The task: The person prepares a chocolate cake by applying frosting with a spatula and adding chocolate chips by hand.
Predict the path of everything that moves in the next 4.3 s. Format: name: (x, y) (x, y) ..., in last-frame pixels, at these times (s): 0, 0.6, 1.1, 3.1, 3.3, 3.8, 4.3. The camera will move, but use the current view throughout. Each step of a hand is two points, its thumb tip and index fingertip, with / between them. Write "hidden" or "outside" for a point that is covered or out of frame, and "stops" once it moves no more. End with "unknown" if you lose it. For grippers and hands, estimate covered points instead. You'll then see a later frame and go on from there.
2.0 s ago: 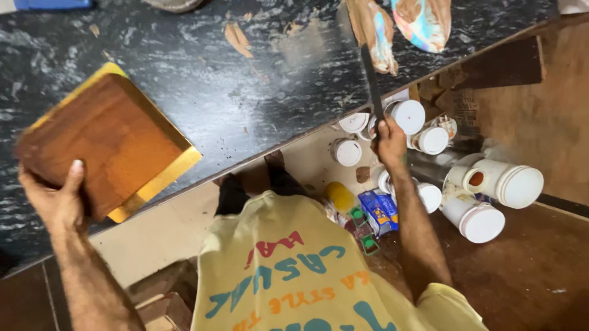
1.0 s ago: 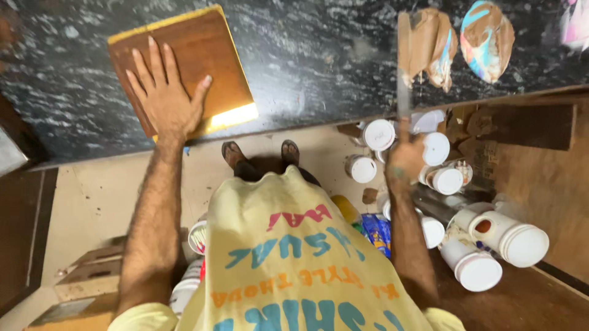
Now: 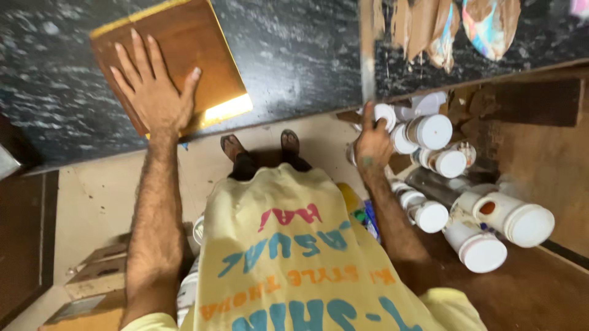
long metal spatula: (368, 69) (327, 102) (316, 97) (347, 92) (323, 111) (258, 100) (262, 136)
dark brown crusted cake layer: (173, 63) (173, 63) (173, 63) (194, 88) (195, 83) (190, 80) (203, 82)
square sponge cake on gold board: (175, 68) (175, 68) (175, 68) (197, 96) (198, 90) (192, 88) (205, 91)
left hand: (198, 68)/(148, 35) (207, 71)/(157, 38) (211, 72)/(165, 44) (135, 85)/(126, 77) (151, 90)/(110, 72) (126, 91)/(83, 73) (155, 93)/(121, 73)
right hand: (369, 131)/(371, 99) (350, 136)/(345, 139) (345, 139)/(347, 118) (351, 143)/(350, 121) (319, 170)/(325, 139) (254, 153)/(262, 127) (262, 159)/(260, 131)

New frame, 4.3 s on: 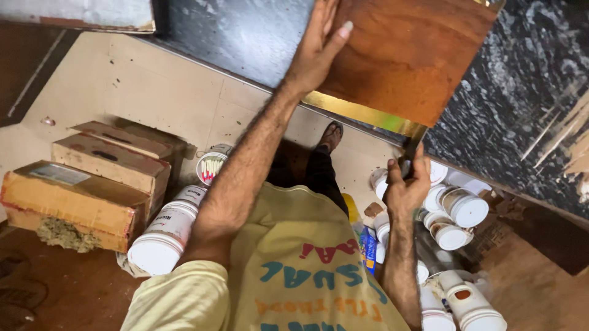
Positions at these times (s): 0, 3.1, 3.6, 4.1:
long metal spatula: (414, 143) (395, 108) (376, 112) (374, 101)
dark brown crusted cake layer: (400, 53) (419, 68) stops
square sponge cake on gold board: (394, 63) (441, 76) stops
left hand: (348, 31)/outside (426, 63)/(390, 37) unknown
right hand: (394, 162)/(418, 138) (384, 132)/(375, 140) (372, 128)/(362, 140) (367, 114)/(360, 122)

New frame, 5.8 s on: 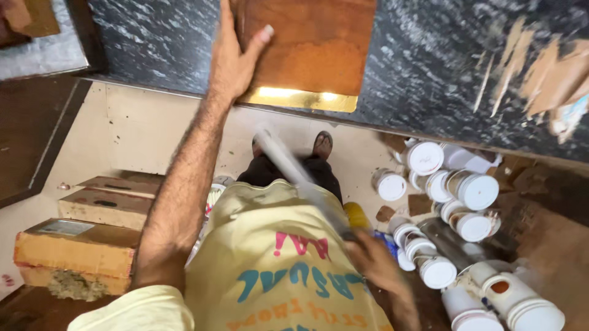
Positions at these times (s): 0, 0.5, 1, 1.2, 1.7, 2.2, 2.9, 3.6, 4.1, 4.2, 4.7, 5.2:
long metal spatula: (308, 188) (422, 112) (417, 123) (427, 120) (426, 113) (516, 140) (464, 140) (478, 144) (385, 88) (372, 82) (388, 80) (296, 92)
dark brown crusted cake layer: (308, 41) (294, 35) (308, 21) outside outside outside stops
square sponge cake on gold board: (306, 51) (306, 51) (306, 51) (306, 51) (306, 51) (310, 46) (303, 57) (330, 49) stops
left hand: (271, 32)/outside (254, 26)/outside (262, 21)/outside outside outside (334, 85)/(320, 29) (218, 51)/(211, 40) (251, 49)/(238, 33) (273, 58)/(269, 36) (270, 59)/(267, 36) (245, 63)/(246, 43) (210, 44)/(223, 28)
right hand: (348, 239)/(347, 237) (427, 167)/(416, 159) (389, 170)/(403, 155) (393, 162)/(409, 147) (403, 152)/(404, 145) (491, 176)/(509, 162) (455, 170)/(463, 154) (466, 182)/(479, 164) (374, 146)/(385, 124) (370, 136)/(381, 112) (370, 134)/(378, 109) (306, 145)/(312, 121)

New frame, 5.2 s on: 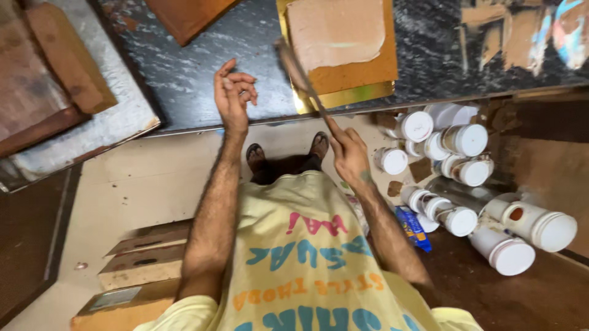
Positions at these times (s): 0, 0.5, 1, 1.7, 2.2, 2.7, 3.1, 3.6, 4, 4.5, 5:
long metal spatula: (311, 96) (378, 57) (360, 75) (369, 71) (336, 111) (359, 57) (319, 96) (376, 74) (386, 51) (325, 132) outside
left hand: (229, 78)/(234, 61) (238, 78)/(235, 62) (232, 76)/(230, 60) (233, 80)/(228, 64) (226, 78)/(220, 61) (228, 79)/(222, 63) (234, 75)/(229, 59) (236, 77)/(231, 62) (234, 76)/(229, 58) (229, 77)/(223, 59) (223, 82)/(211, 67)
right hand: (332, 139)/(332, 117) (384, 105)/(390, 83) (371, 125)/(371, 103) (383, 128)/(380, 106) (367, 139)/(360, 121) (366, 99)/(371, 76) (348, 138)/(343, 116) (385, 131)/(389, 109) (383, 108)/(384, 87) (360, 165)/(347, 142) outside

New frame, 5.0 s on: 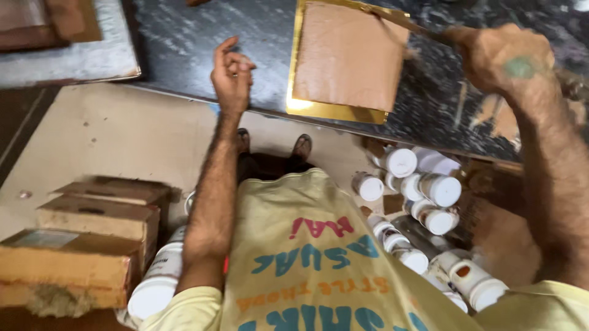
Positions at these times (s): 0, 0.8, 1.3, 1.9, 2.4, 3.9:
long metal spatula: (423, 31) (434, 105) (467, 106) (428, 54) (361, 84) (362, 58)
left hand: (244, 59)/(234, 39) (263, 49)/(258, 37) (224, 47)/(217, 38) (237, 39)/(227, 25) (228, 41)/(218, 27) (253, 46)/(246, 29)
right hand: (463, 37)/(464, 28) (447, 131)/(449, 115) (460, 141)/(471, 123) (412, 113)/(421, 87) (374, 132)/(376, 108) (354, 105)/(361, 83)

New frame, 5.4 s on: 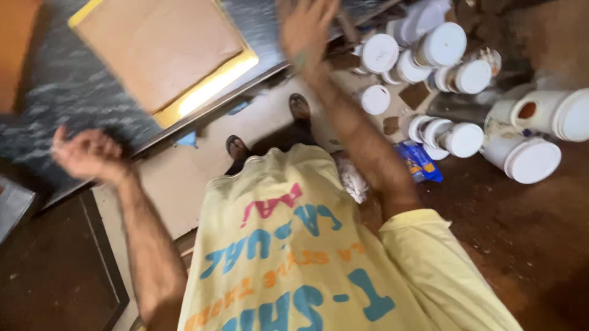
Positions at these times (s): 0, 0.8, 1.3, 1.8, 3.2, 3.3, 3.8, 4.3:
handful of chocolate chips: hidden hidden hidden hidden (410, 11) (409, 23) (213, 16) (164, 5)
left hand: (60, 145)/(59, 130) (203, 207)/(195, 206) (254, 221)/(248, 223) (246, 209)/(238, 209) (153, 151)/(159, 151) (125, 146)/(129, 146) (120, 103)/(124, 102) (122, 105)/(132, 113)

